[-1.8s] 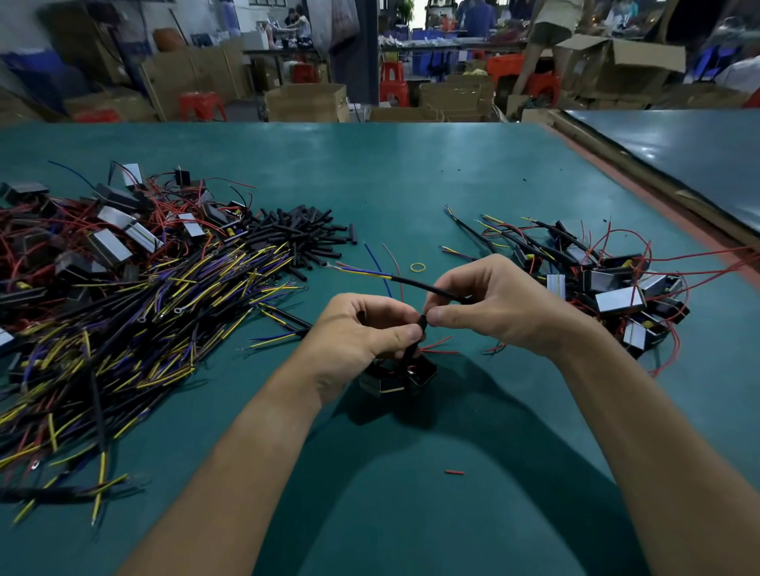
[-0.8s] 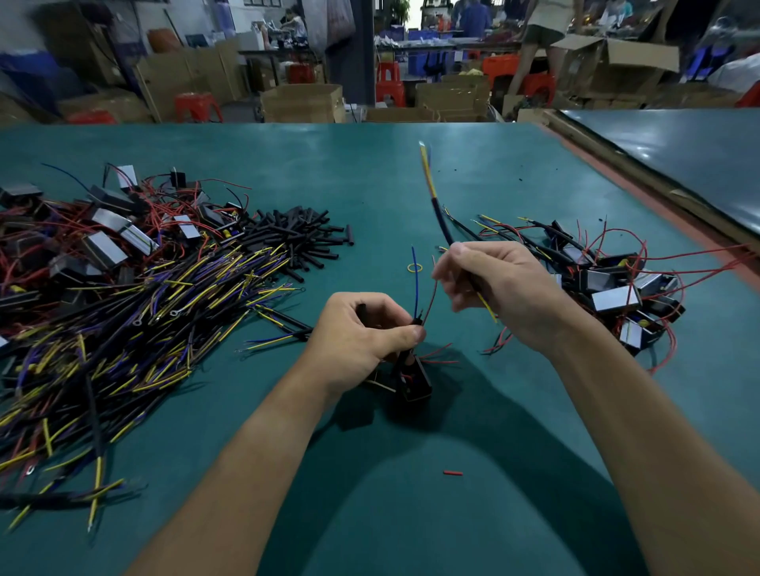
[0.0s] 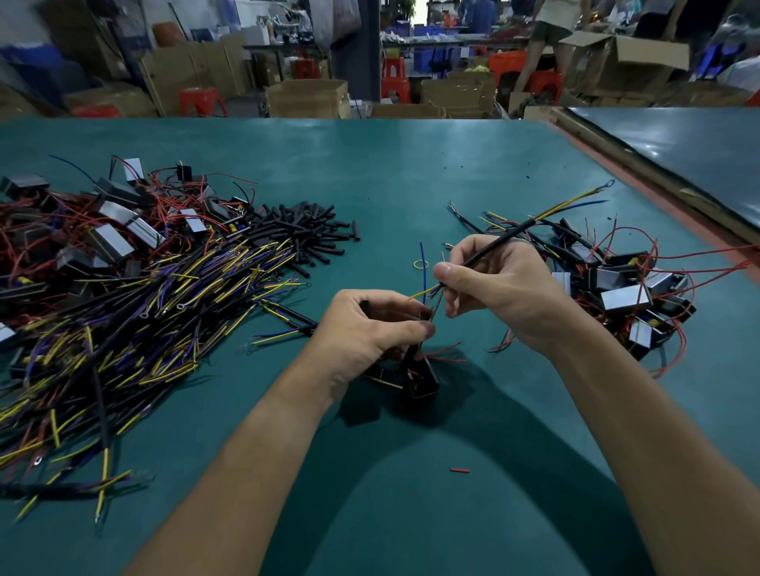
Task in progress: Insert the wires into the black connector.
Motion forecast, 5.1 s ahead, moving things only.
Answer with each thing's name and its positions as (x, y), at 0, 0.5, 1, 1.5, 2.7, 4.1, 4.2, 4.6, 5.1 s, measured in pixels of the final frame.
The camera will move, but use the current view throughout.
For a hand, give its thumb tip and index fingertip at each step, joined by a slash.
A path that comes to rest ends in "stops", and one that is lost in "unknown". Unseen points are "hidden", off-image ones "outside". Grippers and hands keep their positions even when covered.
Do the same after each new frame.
black sleeved cable with yellow and blue wires: (503, 240) (505, 238) (493, 241) (499, 249) (495, 239) (499, 248) (505, 258) (513, 269) (467, 244)
left hand: (435, 332)/(434, 321) (436, 317)/(434, 310) (428, 314)/(430, 314) (432, 319)/(427, 309) (432, 332)/(422, 320) (417, 325)/(418, 323) (415, 322)/(418, 323) (418, 319)/(418, 324) (422, 322)/(424, 331)
right hand: (432, 267)/(453, 273) (439, 261)/(448, 274) (436, 262)/(444, 286) (438, 295)/(440, 290) (424, 296)/(436, 294) (427, 303)/(436, 305) (427, 308)/(436, 309) (426, 317)/(430, 318) (420, 300)/(423, 304)

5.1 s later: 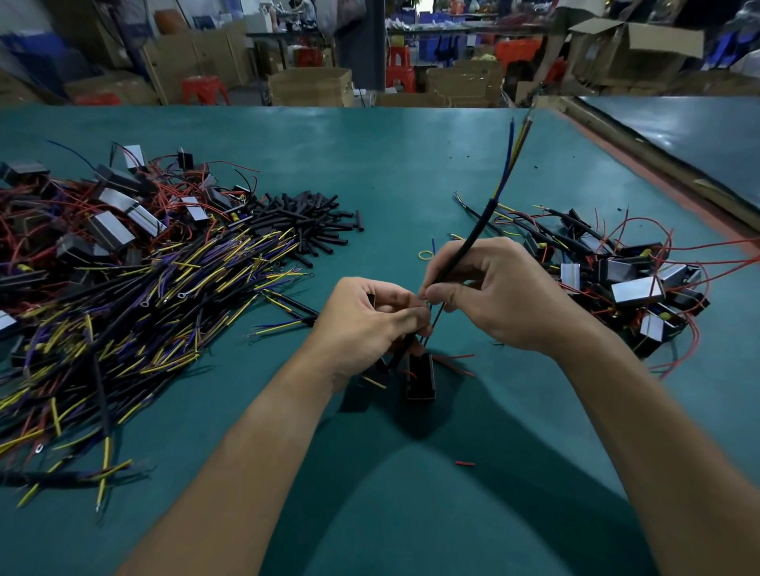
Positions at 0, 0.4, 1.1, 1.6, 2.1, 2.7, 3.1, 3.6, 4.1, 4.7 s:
black sleeved cable with yellow and blue wires: (476, 233) (467, 217) (502, 232) (505, 229) (509, 239) (522, 241) (518, 237) (510, 239) (497, 243) (498, 253)
left hand: (429, 313)/(430, 321) (432, 325)/(426, 315) (435, 337)/(412, 313) (441, 335)/(431, 324) (428, 320)/(424, 321) (443, 328)/(434, 310) (434, 324)/(435, 314) (428, 321)/(430, 316) (420, 314)/(428, 316) (424, 321)/(428, 326)
right hand: (426, 290)/(430, 294) (430, 283)/(438, 290) (434, 309)/(440, 320) (439, 303)/(447, 315) (442, 304)/(445, 312) (444, 291)/(444, 295) (436, 290)/(438, 296) (435, 297)/(436, 302) (432, 309)/(435, 317) (425, 307)/(424, 312)

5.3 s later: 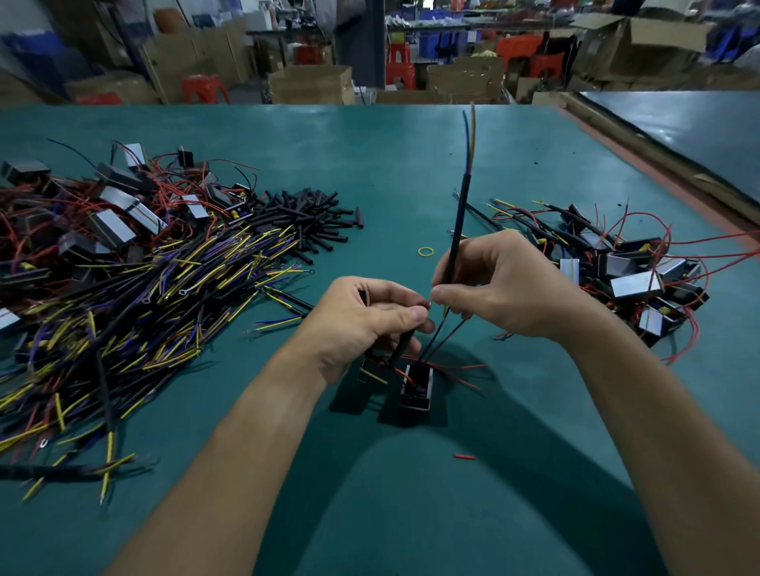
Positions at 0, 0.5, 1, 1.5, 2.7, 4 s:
black sleeved cable with yellow and blue wires: (460, 220) (470, 220) (472, 220) (439, 237) (416, 235) (432, 283)
black connector assembly with sleeves and leads: (403, 378) (404, 379) (404, 382) (397, 381) (418, 348) (415, 355)
left hand: (425, 317)/(422, 310) (430, 321)/(428, 316) (436, 324)/(423, 308) (415, 343)/(405, 323) (405, 353)/(395, 312) (411, 339)/(406, 330)
right hand: (430, 291)/(440, 294) (429, 297)/(434, 299) (448, 304)/(443, 304) (414, 321)/(417, 327) (411, 308)/(420, 315) (445, 349)/(439, 353)

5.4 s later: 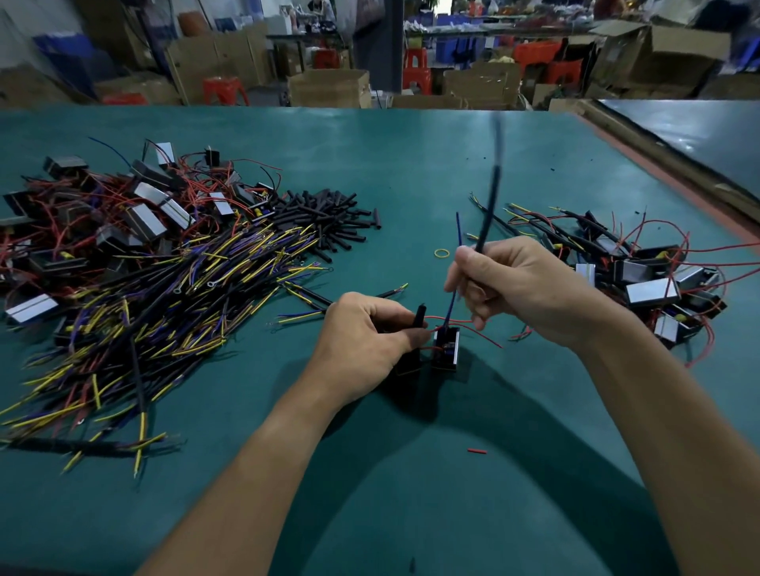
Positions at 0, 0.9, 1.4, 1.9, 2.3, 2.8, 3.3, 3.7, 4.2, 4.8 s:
black sleeved cable with yellow and blue wires: (488, 220) (505, 230) (504, 234) (497, 230) (496, 230) (486, 227) (484, 257) (463, 237) (458, 219) (444, 234)
black connector assembly with sleeves and leads: (430, 352) (431, 351) (430, 352) (431, 353) (435, 361) (433, 390) (437, 401) (434, 396) (418, 385) (422, 394)
left hand: (432, 334)/(431, 334) (423, 327)/(434, 300) (425, 310)/(432, 324) (427, 301)/(424, 331) (434, 310)/(436, 336) (433, 313)/(441, 335) (450, 322)/(447, 337) (443, 318)/(447, 342) (432, 310)/(431, 309) (435, 312)/(441, 321)
right hand: (455, 251)/(447, 291) (442, 284)/(437, 289) (437, 292)/(437, 295) (433, 296)/(431, 298) (440, 307)/(439, 312) (434, 300)/(444, 313) (451, 325)/(461, 342) (446, 315)/(454, 327) (436, 297)/(440, 307) (430, 296)/(444, 320)

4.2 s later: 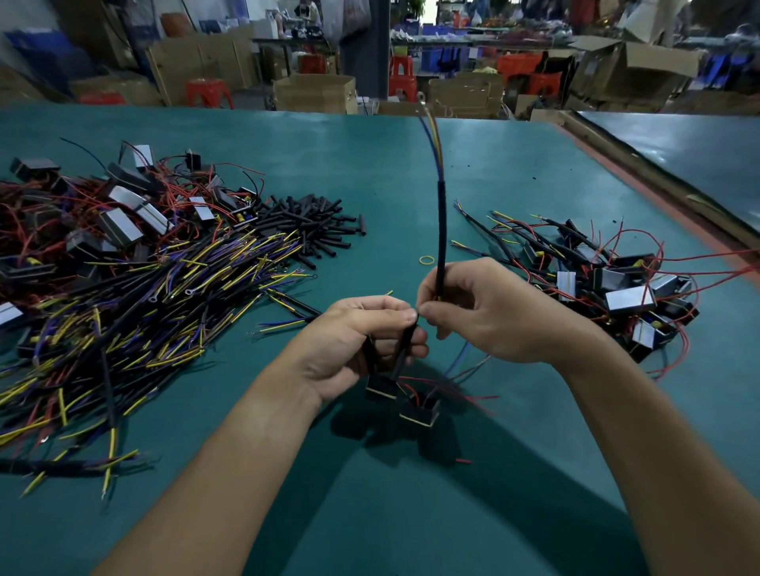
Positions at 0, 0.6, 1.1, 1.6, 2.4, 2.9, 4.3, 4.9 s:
black sleeved cable with yellow and blue wires: (442, 228) (429, 243) (472, 250) (467, 254) (478, 230) (469, 234) (510, 256) (502, 259)
black connector assembly with sleeves and leads: (403, 397) (406, 405) (410, 375) (407, 367) (403, 379) (396, 387) (403, 393) (406, 401)
left hand: (416, 320)/(415, 318) (420, 321)/(425, 330) (411, 294)/(409, 306) (414, 298)/(414, 304) (408, 302)/(411, 314) (411, 308)/(409, 311) (408, 321)/(420, 311) (413, 329)/(407, 321)
right hand: (420, 306)/(424, 317) (415, 305)/(429, 329) (416, 306)/(426, 316) (419, 309)/(424, 309) (419, 304)/(419, 310) (424, 299)/(418, 309) (426, 292)/(421, 289) (420, 303)/(420, 303)

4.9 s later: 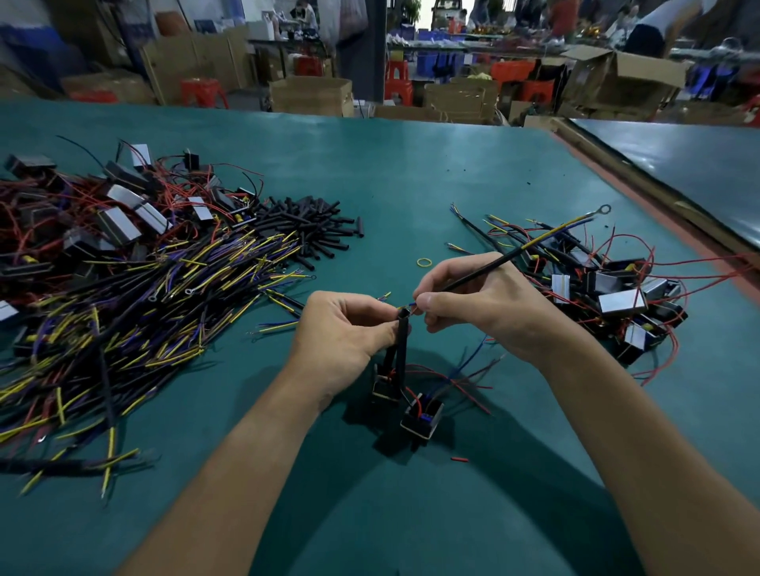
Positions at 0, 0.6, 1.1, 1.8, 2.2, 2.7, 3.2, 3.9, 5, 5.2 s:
black sleeved cable with yellow and blue wires: (500, 261) (506, 259) (514, 267) (540, 258) (527, 264) (530, 265) (531, 264) (533, 264) (516, 253) (515, 246)
black connector assembly with sleeves and leads: (405, 400) (401, 396) (398, 404) (409, 379) (384, 379) stops
left hand: (412, 329)/(407, 321) (408, 312)/(411, 307) (421, 323)/(417, 317) (406, 318)/(414, 316) (401, 298)/(411, 300) (395, 296)/(402, 303) (404, 289)/(409, 296) (398, 296)/(401, 303) (403, 301)/(409, 296) (401, 298)/(403, 291)
right hand: (420, 304)/(419, 304) (419, 299)/(418, 299) (416, 308)/(422, 319) (437, 274)/(440, 289) (423, 286)/(424, 293) (428, 286)/(420, 286) (430, 288)/(426, 286) (433, 281)/(432, 283) (434, 273)/(433, 281) (429, 268)/(440, 271)

